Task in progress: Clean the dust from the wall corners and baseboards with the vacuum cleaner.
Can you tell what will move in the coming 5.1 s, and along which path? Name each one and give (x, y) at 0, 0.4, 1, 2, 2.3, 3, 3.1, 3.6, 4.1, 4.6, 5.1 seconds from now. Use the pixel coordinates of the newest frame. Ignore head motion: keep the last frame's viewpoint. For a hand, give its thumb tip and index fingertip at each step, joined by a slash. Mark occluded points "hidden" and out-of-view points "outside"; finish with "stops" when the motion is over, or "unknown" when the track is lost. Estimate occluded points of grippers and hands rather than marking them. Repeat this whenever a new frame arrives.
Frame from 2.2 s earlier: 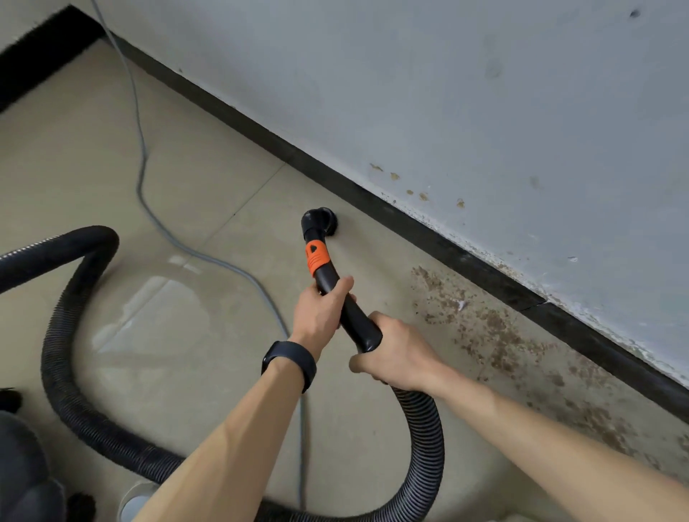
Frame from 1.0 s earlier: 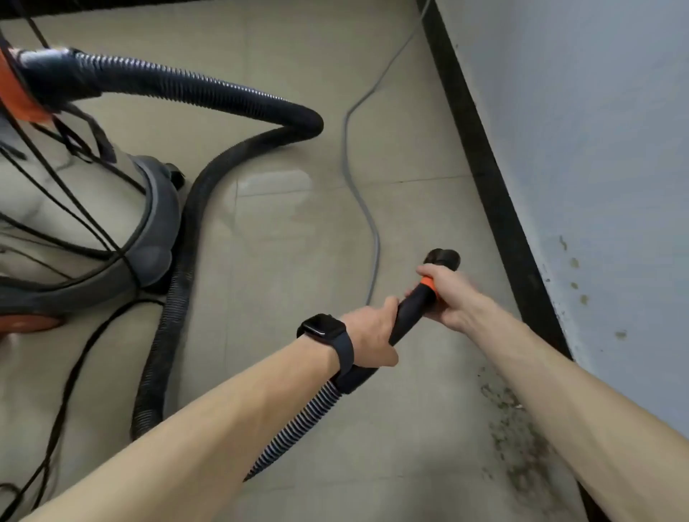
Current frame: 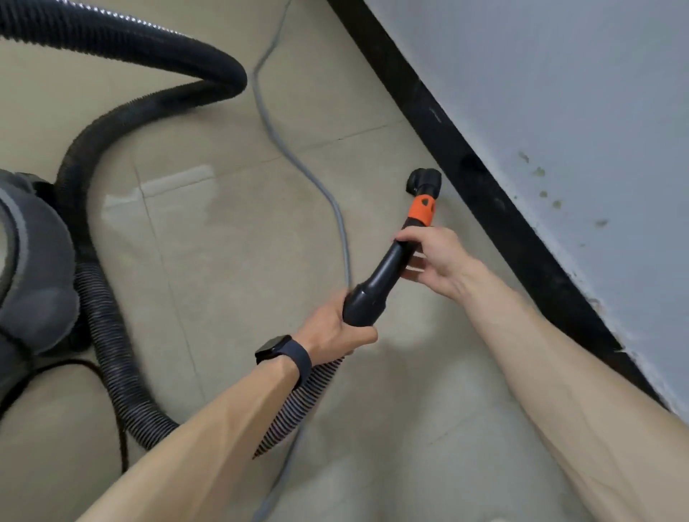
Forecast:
black vacuum hose wand with orange collar and brush nozzle: (404, 248) (396, 392) (332, 434) (285, 403) (283, 467) (312, 470) (329, 461) (414, 391) (443, 374) (446, 349) (475, 331)
left hand: (373, 334)/(370, 302) (312, 502)/(317, 458) outside (286, 513)/(270, 511) outside outside outside (373, 475)/(363, 462) (426, 479)/(403, 439) (427, 463)/(411, 431) (446, 428)/(436, 402)
right hand: (392, 239)/(400, 236) (395, 353)/(404, 361) (324, 388)/(339, 388) (267, 347)/(281, 352) (283, 422)/(294, 429) (312, 434)/(327, 448) (332, 423)/(343, 433) (417, 348)/(416, 363) (437, 351)/(435, 363) (429, 327)/(441, 337) (460, 320)/(469, 318)

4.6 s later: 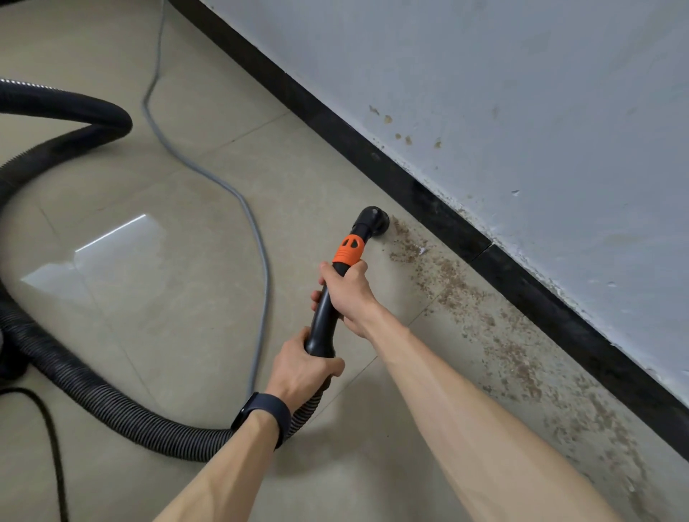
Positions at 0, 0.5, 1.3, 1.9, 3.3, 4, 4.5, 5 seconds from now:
black vacuum hose wand with orange collar and brush nozzle: (338, 276) (365, 257) (346, 323) (373, 308) (374, 267) (345, 371) (393, 419) (357, 353)
left hand: (341, 370)/(327, 352) (358, 342)/(346, 324) (320, 415)/(305, 393) (330, 385)/(321, 363) (338, 344)/(334, 324) (298, 458)/(287, 436) (312, 491)/(312, 455) (307, 439)/(298, 412)
right hand: (322, 262)/(336, 269) (351, 252)/(362, 251) (325, 325)/(336, 320) (350, 309)/(359, 309) (355, 271)/(363, 270) (317, 373)/(323, 375) (361, 415)/(366, 420) (330, 356)/(336, 359)

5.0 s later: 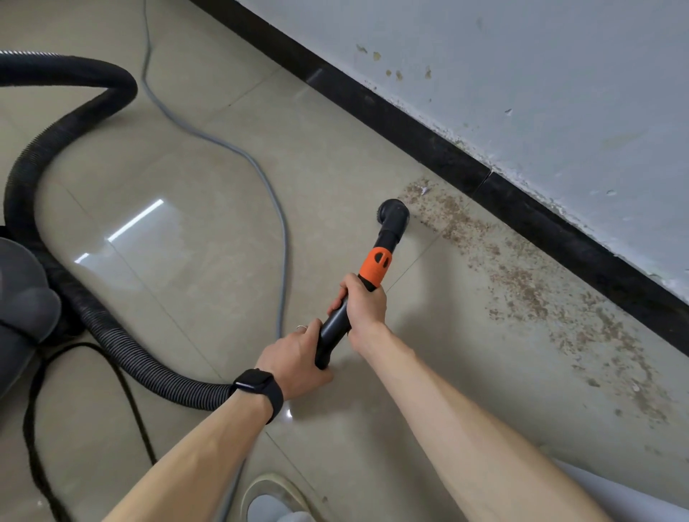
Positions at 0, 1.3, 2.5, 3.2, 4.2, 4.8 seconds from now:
black vacuum hose wand with orange collar and brush nozzle: (365, 285) (400, 234) (374, 245) (379, 277) (382, 260) (409, 245)
left hand: (327, 362)/(317, 341) (355, 294)/(353, 277) (341, 322)/(336, 304) (340, 358)/(338, 334) (346, 334)/(341, 315) (359, 298)/(358, 283)
right hand: (340, 289)/(345, 291) (375, 240)/(380, 241) (351, 250)/(355, 249) (358, 278)/(368, 278) (362, 263)/(371, 261) (383, 246)/(389, 249)

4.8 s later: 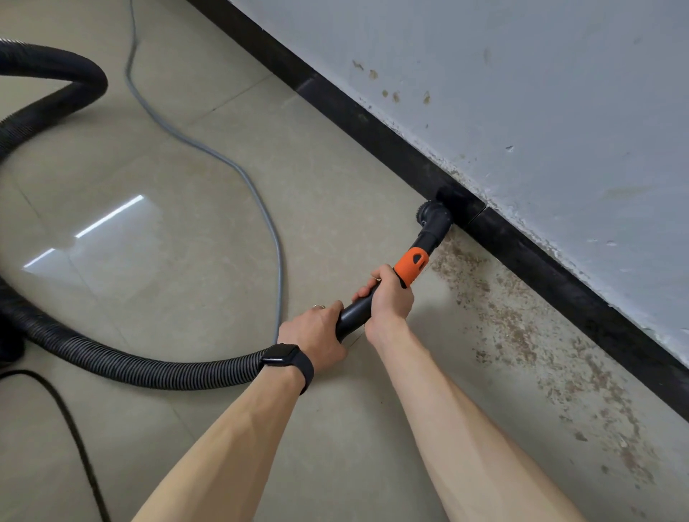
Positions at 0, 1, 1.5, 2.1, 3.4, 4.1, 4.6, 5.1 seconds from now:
black vacuum hose wand with orange collar and brush nozzle: (397, 281) (348, 314) (361, 329) (365, 300) (396, 269) (367, 314) (371, 310) (336, 357)
left hand: (340, 334)/(340, 317) (289, 402)/(290, 383) (293, 394)/(299, 376) (304, 361)/(303, 346) (353, 351)/(343, 326) (311, 401)/(306, 375) (321, 395)/(314, 368) (279, 451)/(271, 419)
right hand: (369, 280)/(375, 284) (324, 304)/(332, 305) (335, 329)/(341, 328) (341, 298)/(347, 293) (370, 274)/(379, 275) (341, 317)/(349, 315) (346, 313)/(352, 311) (307, 363)/(311, 365)

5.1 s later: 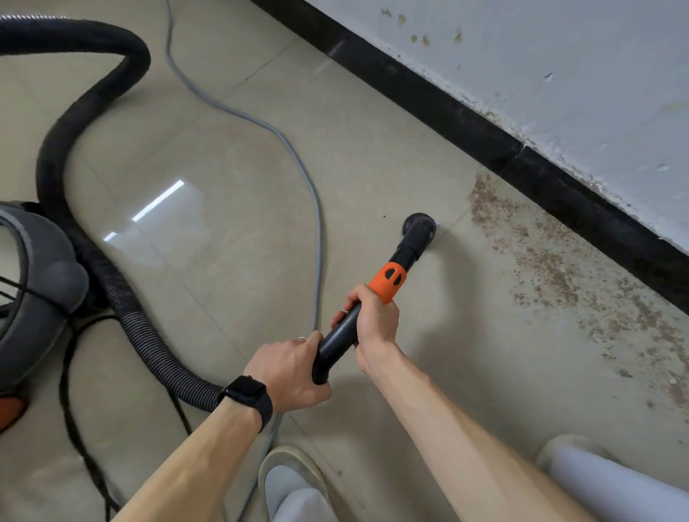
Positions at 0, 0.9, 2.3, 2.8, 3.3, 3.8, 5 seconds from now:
black vacuum hose wand with orange collar and brush nozzle: (374, 297) (372, 310) (441, 241) (439, 226) (414, 206) (396, 271) (435, 275)
left hand: (326, 378)/(317, 352) (303, 360)/(300, 339) (393, 305)/(379, 286) (401, 294)/(385, 279) (386, 283)/(369, 270) (355, 348)/(340, 327) (380, 337)/(364, 317)
right hand: (347, 302)/(351, 303) (341, 306)/(345, 307) (420, 243)/(423, 242) (416, 230)/(420, 226) (394, 214)/(396, 212) (376, 272)/(382, 268) (411, 273)/(415, 268)

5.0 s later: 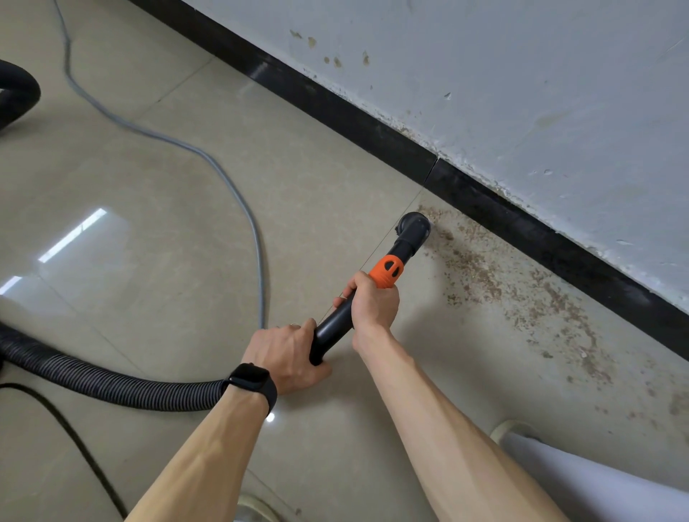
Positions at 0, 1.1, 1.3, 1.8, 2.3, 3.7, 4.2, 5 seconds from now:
black vacuum hose wand with orange collar and brush nozzle: (372, 286) (389, 250) (382, 245) (362, 240) (384, 242) (370, 315) (393, 299) (393, 261)
left hand: (326, 357)/(308, 338) (348, 316)/(330, 301) (342, 312)/(325, 297) (337, 320)/(316, 306) (358, 322)/(339, 311) (325, 398)/(312, 374) (344, 358)/(331, 339) (347, 316)/(341, 300)
right hand: (350, 287)/(354, 282) (367, 253)/(370, 250) (360, 249)/(363, 247) (344, 245)/(343, 244) (368, 246)/(373, 245) (363, 298)/(369, 298) (389, 277)/(395, 277) (392, 240)/(398, 240)

